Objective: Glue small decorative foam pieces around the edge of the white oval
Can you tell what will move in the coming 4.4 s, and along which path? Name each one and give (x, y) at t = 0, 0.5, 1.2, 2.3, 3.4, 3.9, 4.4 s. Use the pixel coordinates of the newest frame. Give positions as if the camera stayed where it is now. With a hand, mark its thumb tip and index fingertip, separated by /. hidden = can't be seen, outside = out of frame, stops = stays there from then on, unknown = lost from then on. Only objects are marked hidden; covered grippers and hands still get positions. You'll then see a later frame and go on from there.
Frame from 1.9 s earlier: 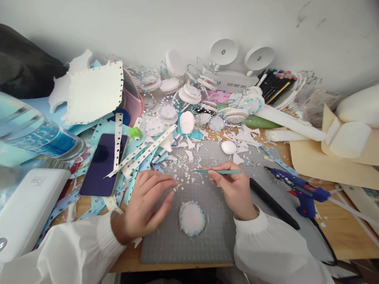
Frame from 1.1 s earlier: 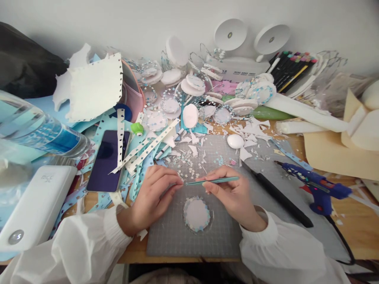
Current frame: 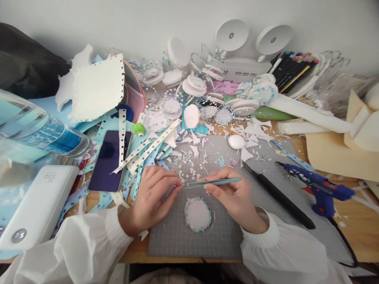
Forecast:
teal tweezers: (213, 182) (215, 182) (215, 183) (226, 177) (158, 226) stops
white oval with decorated edge and wire loops: (198, 215) (198, 215) (198, 215) (198, 215) (187, 210) stops
left hand: (178, 186)/(182, 187) (178, 187)/(182, 190) (179, 187)/(184, 190) (177, 185)/(182, 187) (177, 192)/(170, 213) (180, 197)/(169, 216) (180, 198)/(170, 217)
right hand: (206, 185)/(210, 183) (209, 185)/(213, 183) (209, 185)/(212, 185) (217, 178)/(221, 179) (218, 218)/(217, 208) unknown

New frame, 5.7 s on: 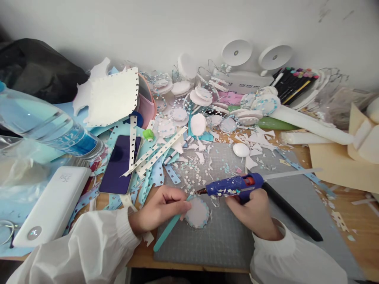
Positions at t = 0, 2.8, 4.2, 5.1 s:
teal tweezers: (169, 229) (171, 232) (231, 175) (228, 183)
blue hot glue gun: (236, 187) (328, 199) stops
left hand: (191, 203)/(178, 221) (189, 199)/(184, 219) (184, 203)/(173, 214) (193, 207)/(185, 214)
right hand: (229, 192)/(238, 206) (311, 241)/(319, 242) (225, 178)/(224, 179) (223, 187)/(221, 187)

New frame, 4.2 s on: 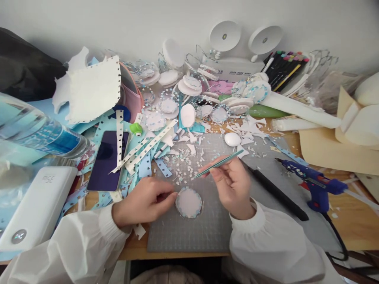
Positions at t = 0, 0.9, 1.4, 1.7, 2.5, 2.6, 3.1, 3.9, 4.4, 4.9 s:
teal tweezers: (218, 164) (214, 173) (211, 174) (211, 174) (223, 181) (225, 182) (218, 178) (210, 172) (216, 179) (225, 207)
left hand: (174, 196)/(163, 207) (182, 199)/(175, 206) (183, 198)/(175, 206) (181, 197)/(174, 205) (181, 198)/(174, 205) (181, 198)/(174, 205) (183, 204)/(177, 210) (183, 203)/(176, 209) (183, 201)/(176, 207) (183, 198)/(176, 205)
right hand: (212, 168)/(211, 169) (209, 177)/(208, 177) (204, 179)/(204, 180) (205, 179)/(204, 180) (208, 188)/(207, 185) (210, 190)/(208, 186) (209, 185)/(205, 183) (207, 177)/(204, 176) (208, 184)/(205, 185) (208, 206)/(204, 199)

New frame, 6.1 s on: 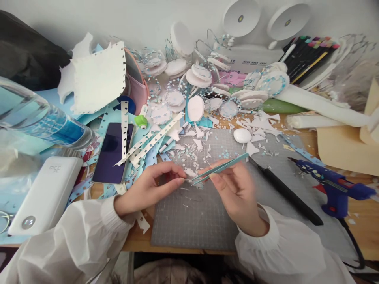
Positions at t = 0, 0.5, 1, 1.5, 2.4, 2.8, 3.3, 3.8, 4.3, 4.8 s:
teal tweezers: (220, 169) (218, 175) (218, 179) (221, 176) (222, 192) (218, 220) (261, 163) (236, 167) (216, 167) (209, 182)
white oval with decorated edge and wire loops: (193, 177) (189, 191) (187, 193) (189, 195) (188, 192) (188, 190) (187, 194) (194, 191) (194, 189) (190, 185)
left hand: (183, 179)/(186, 178) (188, 187)/(185, 188) (187, 189)/(182, 191) (187, 187)/(185, 191) (187, 190)/(187, 192) (186, 189)/(185, 190) (186, 188)/(182, 192) (184, 184)/(190, 184) (183, 187)/(190, 178) (181, 187)/(186, 158)
right hand: (212, 175)/(211, 169) (208, 182)/(210, 178) (210, 186)/(212, 183) (211, 184)/(214, 178) (206, 197)/(208, 188) (205, 212)/(199, 205) (250, 165)/(252, 160) (233, 168)/(232, 165) (212, 176)/(207, 180) (198, 186)/(201, 188)

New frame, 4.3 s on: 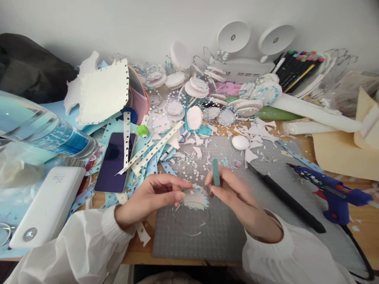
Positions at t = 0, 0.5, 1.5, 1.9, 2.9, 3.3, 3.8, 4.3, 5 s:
teal tweezers: (216, 175) (210, 190) (212, 178) (220, 179) (202, 180) (201, 180) (217, 172) (241, 163) (240, 163)
white oval with decorated edge and wire loops: (195, 198) (191, 194) (193, 191) (193, 179) (177, 193) (178, 189) (176, 185) (182, 191) (189, 205)
left hand: (184, 196)/(191, 187) (183, 195)/(187, 167) (180, 183)/(183, 186) (183, 186)/(185, 193) (193, 213)/(180, 168) (189, 205)/(183, 173) (186, 201)/(182, 168) (189, 211)/(184, 173) (195, 225)/(195, 190)
right hand: (212, 185)/(207, 188) (199, 194)/(202, 196) (199, 188)/(198, 189) (204, 179)/(203, 186) (196, 184)/(195, 194) (195, 188)/(196, 195) (212, 169)/(208, 183) (231, 158)/(226, 159) (230, 157)/(234, 163)

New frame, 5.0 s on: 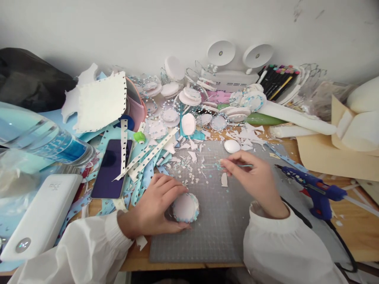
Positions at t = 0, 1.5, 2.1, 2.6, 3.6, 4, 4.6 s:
teal tweezers: (231, 166) (234, 167) (232, 172) (228, 170) (207, 182) stops
left hand: (191, 226)/(190, 193) (187, 225)/(192, 192) (178, 205)/(188, 191) (178, 203)/(187, 191) (180, 195)/(184, 193) stops
right hand: (222, 160)/(226, 166) (222, 172)/(221, 169) (219, 177)/(219, 178) (217, 174)/(217, 175) (197, 185)/(198, 186) stops

